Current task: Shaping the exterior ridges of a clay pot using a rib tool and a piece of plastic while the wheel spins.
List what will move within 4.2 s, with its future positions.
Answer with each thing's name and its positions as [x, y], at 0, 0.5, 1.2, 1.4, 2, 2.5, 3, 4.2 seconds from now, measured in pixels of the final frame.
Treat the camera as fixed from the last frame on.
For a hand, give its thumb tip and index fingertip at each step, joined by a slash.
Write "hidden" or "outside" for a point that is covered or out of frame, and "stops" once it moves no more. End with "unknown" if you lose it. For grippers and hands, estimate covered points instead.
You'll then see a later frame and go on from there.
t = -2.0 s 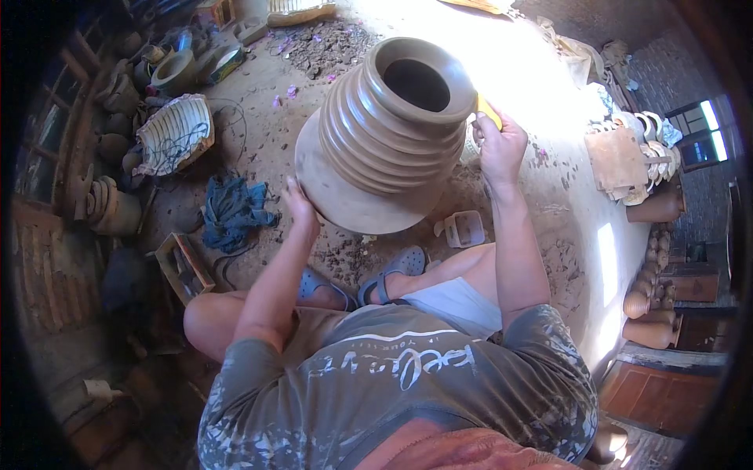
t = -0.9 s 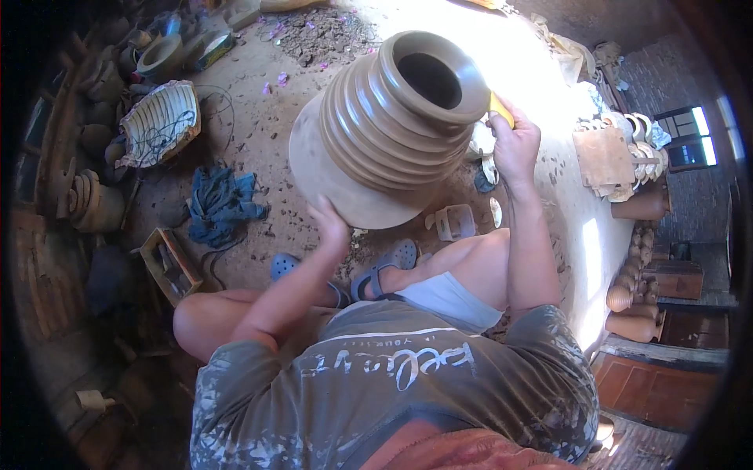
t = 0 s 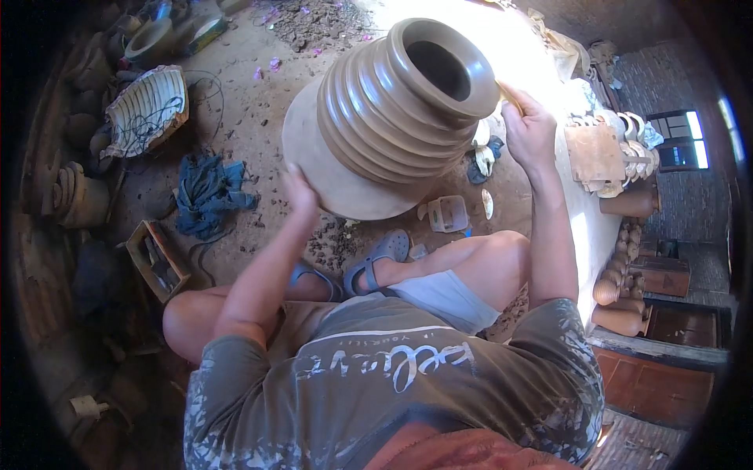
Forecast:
ridged clay pot: [406, 102] [409, 104] [410, 107] [406, 104] [402, 106] [400, 104] [398, 103] [385, 99]
yellow rib tool: [509, 98] [509, 102] [513, 110] [509, 106] [507, 115] [508, 116] [508, 117] [500, 125]
left hand: [293, 163]/[297, 165] [307, 176]/[304, 183] [336, 197]/[338, 198] [301, 176]/[304, 178] [364, 220]/[350, 221] [354, 210]/[344, 216] [330, 192]/[329, 195] [322, 193]/[334, 192]
right hand: [510, 103]/[501, 80] [509, 106]/[501, 87] [509, 114]/[502, 95] [505, 110]/[498, 88] [503, 118]/[497, 96] [503, 120]/[498, 98] [499, 117]/[494, 99] [484, 123]/[490, 105]

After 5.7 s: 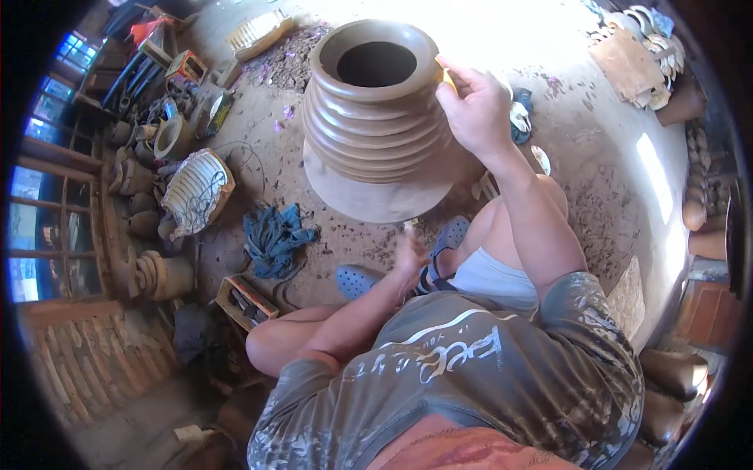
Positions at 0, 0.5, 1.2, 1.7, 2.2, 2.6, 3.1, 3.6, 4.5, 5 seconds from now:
ridged clay pot: [373, 101] [383, 100] [367, 100] [332, 108] [310, 110] [316, 111] [340, 107] [353, 105] [347, 101] [340, 101]
round pottery wheel: [379, 164] [380, 162] [377, 165] [376, 165] [367, 157] [370, 162] [390, 162] [400, 162] [392, 160] [385, 163]
yellow rib tool: [447, 80] [442, 70] hidden hidden [524, 308] stops
dark clay-stained plastic piece: hidden hidden hidden hidden hidden hidden hidden [546, 284] [581, 294] [558, 360]
left hand: [373, 216]/[383, 217] [373, 213]/[363, 215] [335, 196]/[304, 189] [328, 208]/[301, 185] [333, 234]/[313, 196] [337, 250]/[324, 209] [367, 248]/[353, 211] [389, 259]/[382, 221] [376, 251]/[362, 206] [355, 237]/[343, 198]
right hand: [441, 80]/[440, 58] [442, 82]/[435, 58] [521, 86]/[513, 70] [526, 279]/[525, 274] [525, 259]/[521, 253] [524, 250]/[524, 245] [514, 297]/[517, 297] [552, 286]/[549, 280] [586, 291]/[586, 286] [557, 360]/[559, 361]

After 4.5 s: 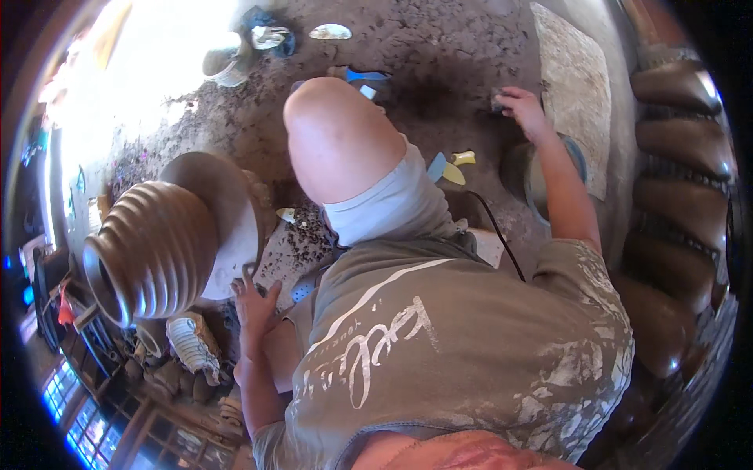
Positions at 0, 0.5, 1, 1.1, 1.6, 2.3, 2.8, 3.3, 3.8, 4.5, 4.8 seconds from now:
ridged clay pot: [151, 250] [150, 252] [151, 250] [152, 243] [165, 231] [168, 199] [172, 193] [169, 200] [173, 204] [170, 218] [169, 227]
dark clay-stained plastic piece: [498, 102] [548, 170] [541, 174] [543, 173] [540, 154] [145, 161] [134, 196] [131, 206] [129, 212] [128, 220] [129, 239]
left hand: [277, 284]/[240, 268] [259, 290]/[228, 276] [287, 260]/[260, 236] [274, 261]/[251, 244] [193, 298]/[199, 295] [235, 268]/[249, 256] [243, 269]/[253, 250] [231, 277]/[239, 254] [226, 286]/[234, 262] [259, 258]/[272, 243] [225, 293]/[236, 273]
right hand: [499, 96]/[497, 89] [547, 172]/[550, 169] [540, 172]/[544, 172] [542, 172]/[546, 172] [539, 145]/[539, 146] [143, 156]/[136, 155] [130, 198]/[125, 194] [132, 204]/[122, 205] [130, 208]/[122, 208] [133, 219]/[117, 224] [135, 231]/[118, 230]

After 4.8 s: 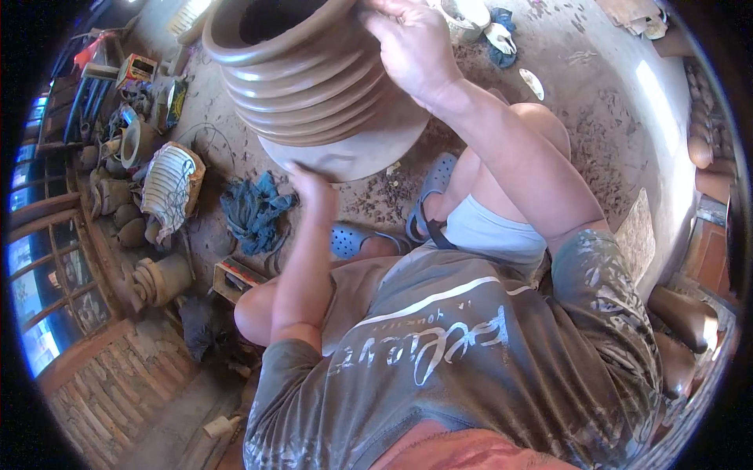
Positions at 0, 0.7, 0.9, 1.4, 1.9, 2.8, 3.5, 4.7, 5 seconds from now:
ridged clay pot: [300, 61] [315, 57] [313, 54] [330, 47] [330, 47] [335, 46] [340, 45] [338, 51] [334, 52]
round pottery wheel: [341, 120] [347, 116] [347, 115] [350, 111] stops
dark clay-stained plastic piece: [358, 11] [377, 8] [375, 8] outside [386, 9] [389, 7] [402, 4] [396, 11] [393, 12]
left hand: [285, 165]/[301, 160] [359, 168]/[373, 168] [281, 160]/[301, 150] [281, 160]/[295, 155] [311, 161]/[319, 162] [339, 175]/[352, 165] [304, 160]/[325, 151] [324, 163]/[349, 159] [393, 171]/[410, 171]
right hand: [381, 16]/outside [384, 13]/outside [380, 11]/outside [406, 7]/outside [401, 9]/[383, 0] [401, 9]/outside [420, 9]/outside [413, 16]/[392, 2] [407, 16]/[387, 2]

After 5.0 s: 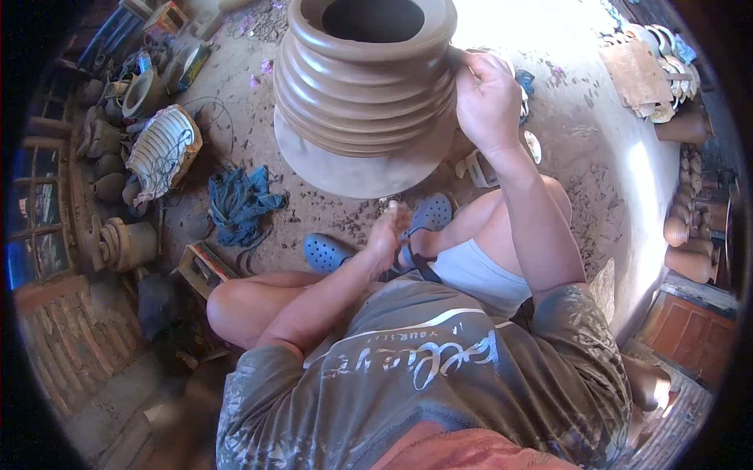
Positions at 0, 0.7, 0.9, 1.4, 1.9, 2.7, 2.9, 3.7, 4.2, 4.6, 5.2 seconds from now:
ridged clay pot: [366, 70] [372, 70] [361, 69] [334, 68] [307, 79] [371, 71] stops
dark clay-stained plastic piece: [455, 58] [460, 56] [453, 56] [513, 62] [523, 43] [545, 36] [547, 30] [539, 27] [442, 29] [457, 42] [477, 62]
left hand: [391, 201]/[403, 204] [303, 163]/[301, 170] [321, 172]/[298, 171] [293, 152]/[266, 155] [286, 143]/[281, 137] outside/[425, 40] outside/[429, 36] outside/[440, 41] outside/[431, 44] outside/[431, 45] outside/[427, 60]
right hand: [466, 66]/[453, 47] [474, 65]/[460, 45] [465, 66]/[453, 49] [528, 63]/[517, 49] [532, 43]/[525, 34] [552, 34]/[548, 26] [553, 27]/[549, 20] [545, 23]/[539, 16] [452, 34]/[441, 24] [443, 121]/[434, 105] [478, 56]/[471, 48]

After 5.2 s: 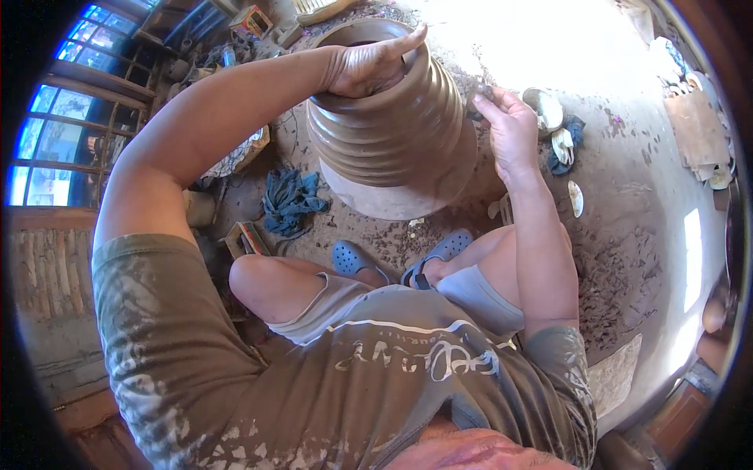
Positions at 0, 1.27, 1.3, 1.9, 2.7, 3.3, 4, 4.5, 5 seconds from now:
ridged clay pot: [384, 106] [413, 93] [420, 92] [421, 88] [432, 88] [432, 93] [429, 101] [414, 110] [403, 109]
round pottery wheel: [398, 159] [406, 154] [412, 153] [404, 148] [406, 149] [411, 151] [404, 155] [398, 159] [396, 161]
dark clay-stained plastic piece: [479, 101] [463, 107] [468, 108] [464, 114] [472, 117] [465, 111] [474, 118] [464, 124] [461, 123]
left hand: [422, 28]/[430, 99] [350, 160]/[350, 170] [357, 164]/[356, 175] [384, 204]/[397, 197] [354, 181]/[368, 188] [410, 218]/[422, 222] [352, 184]/[366, 187] [373, 207]/[385, 208] [396, 219]/[405, 222]
right hand: [477, 96]/[476, 87] [470, 112]/[465, 99] [473, 113]/[468, 101] [465, 118]/[465, 106] [473, 124]/[474, 110] [468, 116]/[470, 105] [474, 124]/[473, 111] [467, 132]/[467, 118] [466, 132]/[466, 117]

